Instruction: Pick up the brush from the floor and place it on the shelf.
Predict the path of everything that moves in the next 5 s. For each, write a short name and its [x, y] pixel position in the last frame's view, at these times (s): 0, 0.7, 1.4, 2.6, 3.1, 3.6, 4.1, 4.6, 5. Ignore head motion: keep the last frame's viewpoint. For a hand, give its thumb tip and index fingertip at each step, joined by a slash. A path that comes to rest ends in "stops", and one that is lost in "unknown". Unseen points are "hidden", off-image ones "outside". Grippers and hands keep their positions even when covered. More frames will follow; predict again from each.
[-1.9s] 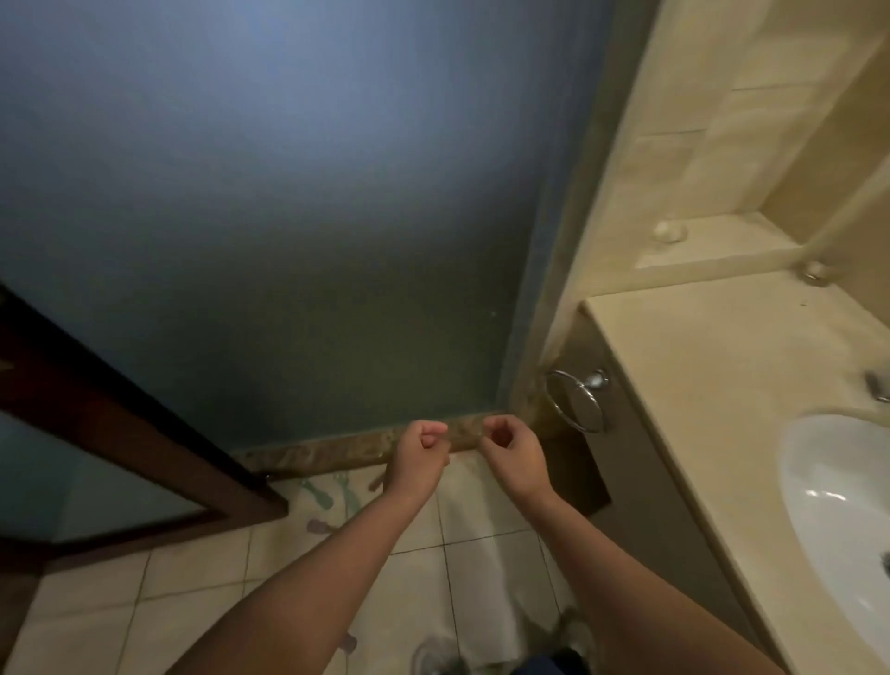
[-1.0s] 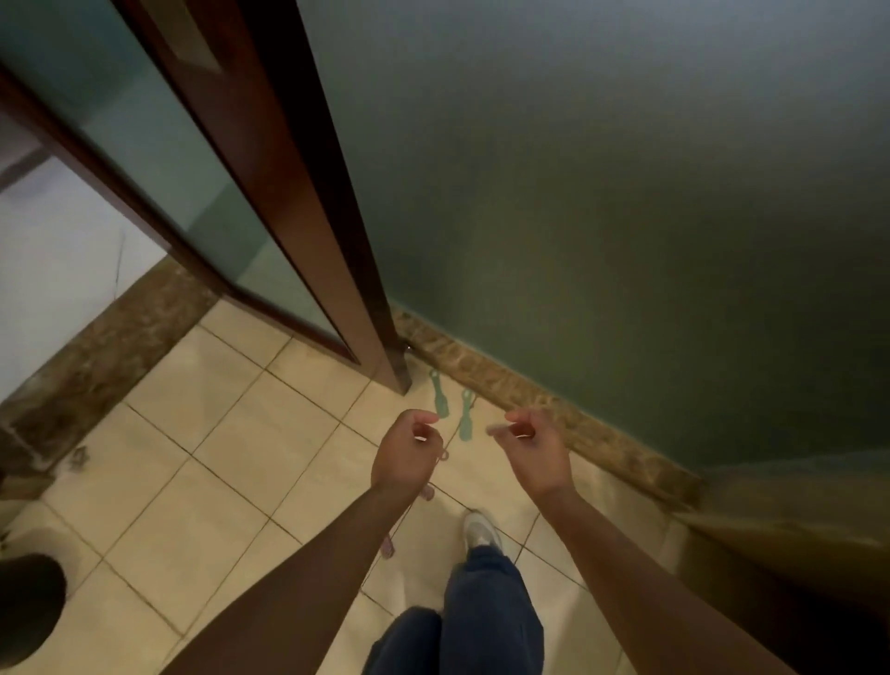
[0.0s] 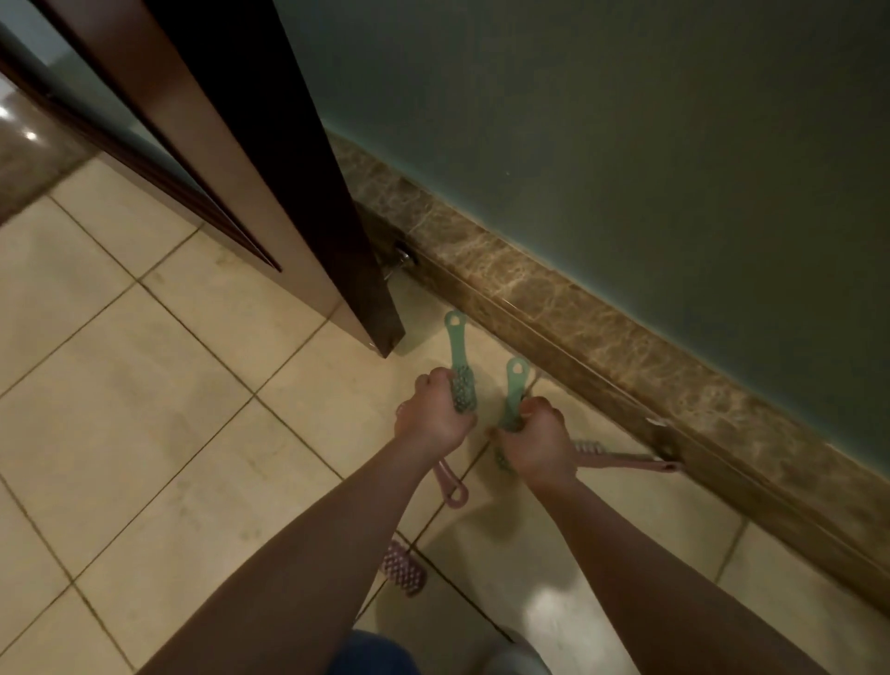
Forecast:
green scrub brush: [513, 401] [498, 407] [488, 402] hidden hidden hidden hidden hidden hidden
left hand: [477, 415]/[453, 373] [475, 401]/[444, 378] [456, 397]/[449, 398] unknown
right hand: [489, 429]/[516, 411] [493, 435]/[504, 415] [480, 423]/[486, 405] unknown

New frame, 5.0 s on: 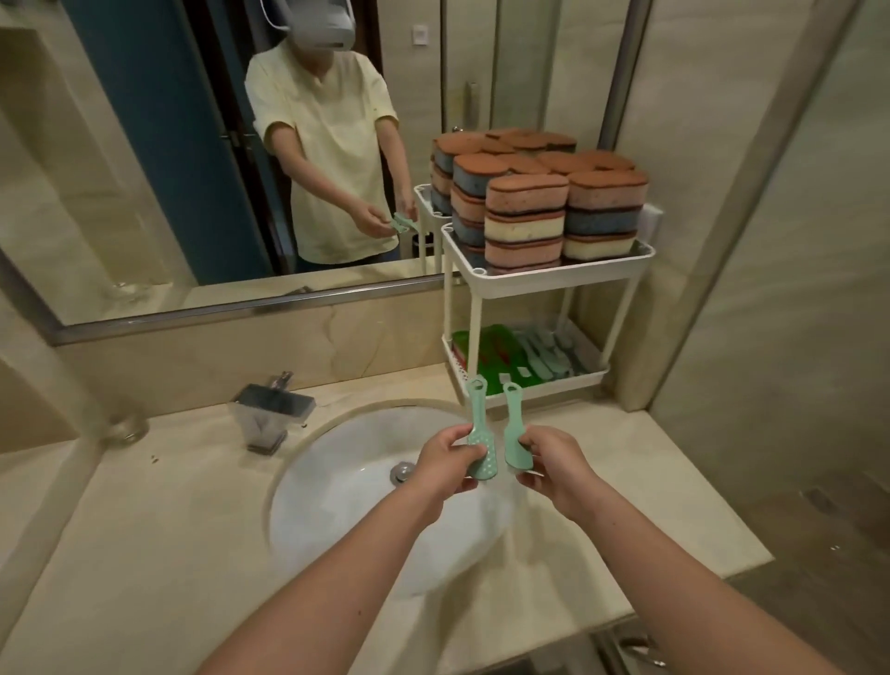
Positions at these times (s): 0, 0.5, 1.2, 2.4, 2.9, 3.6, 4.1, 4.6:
green scrub brush: [480, 429] [559, 351] [556, 339] [559, 340] [556, 340] [551, 342] [555, 348] [555, 348]
green scrub brush: [515, 426] [576, 350] [576, 337] [577, 341] [576, 342] stops
left hand: [482, 445]/[477, 422] [561, 356]/[553, 349] [560, 351]/[558, 338] [568, 357]/[567, 354] [566, 365]/[564, 343] [560, 361]/[558, 344] [503, 388]/[503, 377] [350, 569]/[346, 551]
right hand: [524, 443]/[510, 439] [589, 354]/[579, 344] [579, 346]/[577, 330] [575, 365]/[572, 362] [574, 369]/[573, 365] [581, 364]/[572, 361] [536, 390]/[526, 379] [386, 543]/[371, 526]

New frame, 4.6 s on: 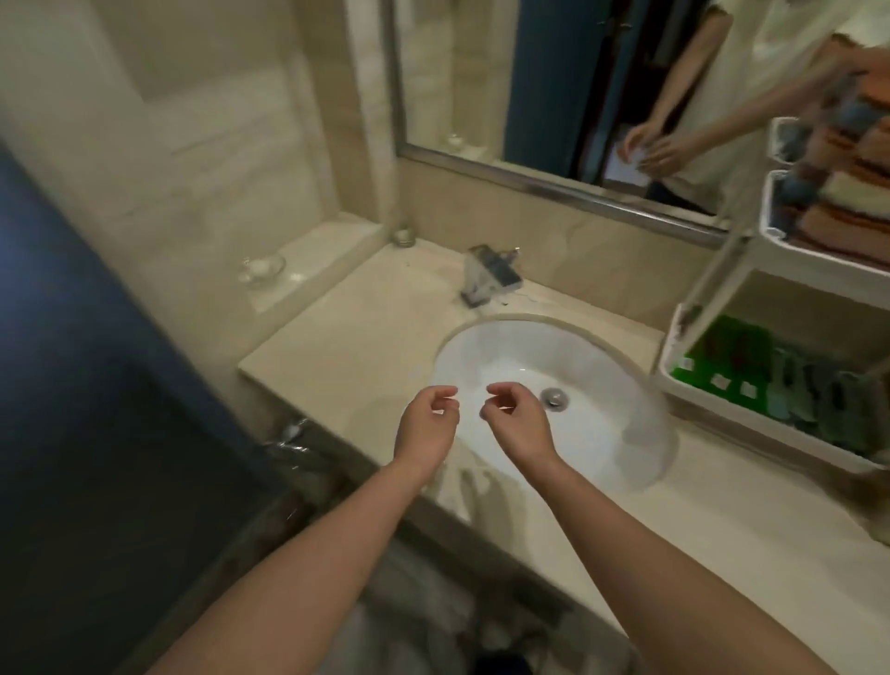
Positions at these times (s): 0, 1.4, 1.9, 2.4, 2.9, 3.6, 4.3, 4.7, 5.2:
left hand: [451, 404]/[457, 391] outside outside outside outside outside outside outside outside
right hand: [485, 409]/[484, 390] outside outside outside outside outside outside outside outside

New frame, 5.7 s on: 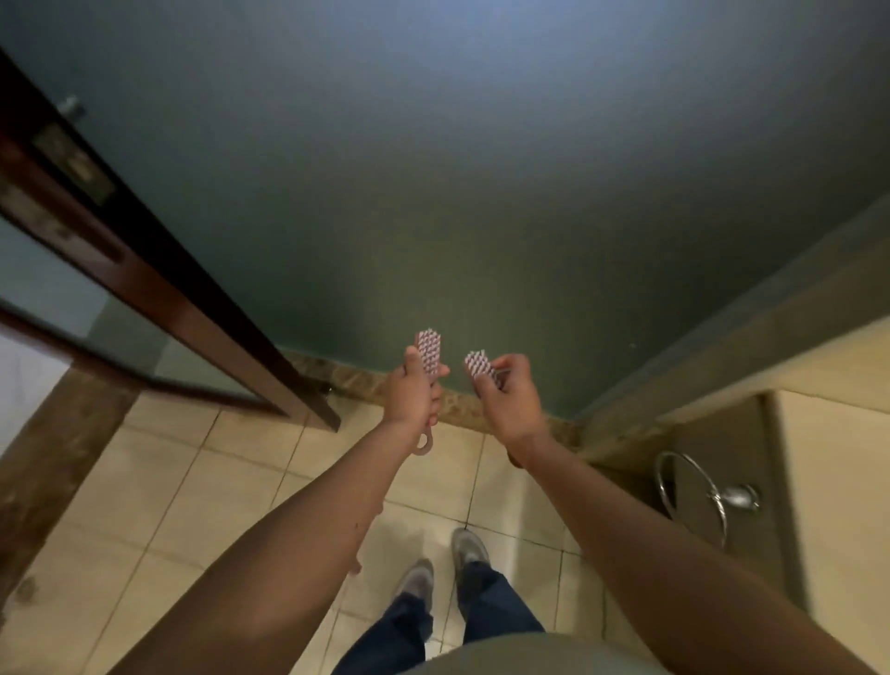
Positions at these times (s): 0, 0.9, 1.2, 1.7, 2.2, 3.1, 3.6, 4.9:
pink scrub brush: [427, 383] [853, 672] outside hidden hidden hidden hidden hidden
pink scrub brush: [491, 388] outside outside outside hidden outside hidden hidden
left hand: [411, 346]/[448, 373] [821, 609]/[843, 626] outside outside unknown
right hand: [475, 364]/[489, 369] outside outside unknown

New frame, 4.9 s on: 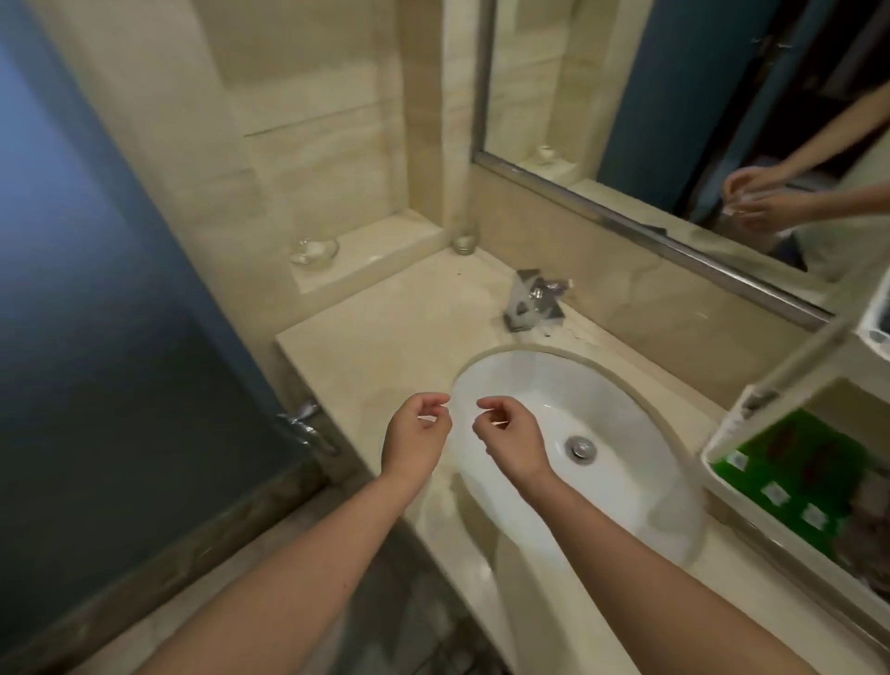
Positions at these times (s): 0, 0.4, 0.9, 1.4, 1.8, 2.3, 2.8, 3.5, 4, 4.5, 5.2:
left hand: [443, 411]/[449, 399] [278, 449]/[280, 431] [21, 593]/[9, 578] outside outside outside outside outside outside outside outside
right hand: [483, 423]/[476, 407] [320, 446]/[315, 427] [54, 574]/[59, 538] outside outside outside outside outside outside outside outside

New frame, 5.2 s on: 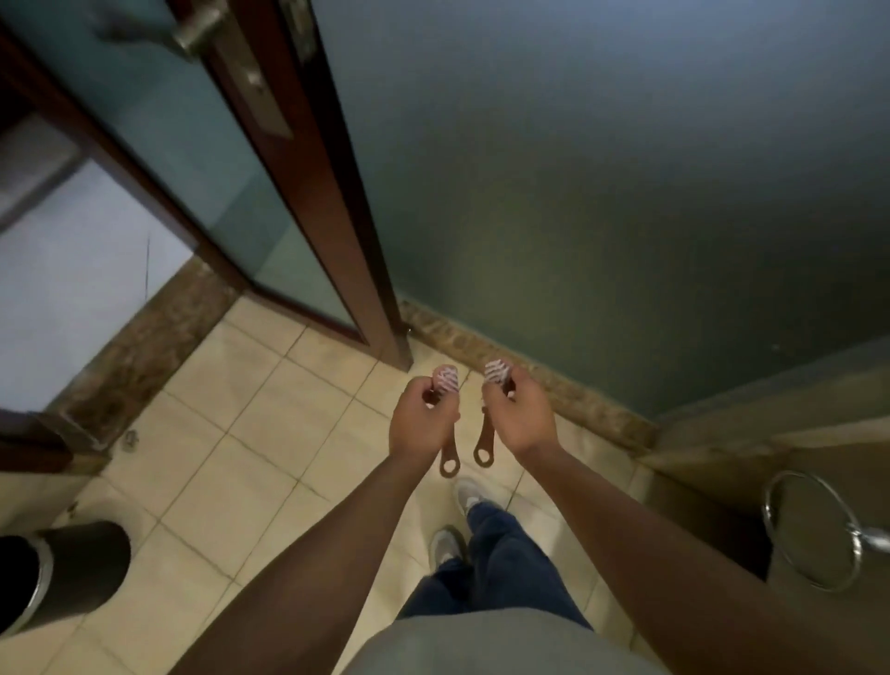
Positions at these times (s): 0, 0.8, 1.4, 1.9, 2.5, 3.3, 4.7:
pink scrub brush: [491, 411] [837, 413] outside outside outside hidden hidden
pink scrub brush: [448, 419] [677, 345] outside outside outside outside outside
left hand: [452, 390]/[449, 393] [827, 317]/[824, 328] outside outside outside unknown
right hand: [492, 382]/[487, 379] outside/[889, 382] outside outside unknown

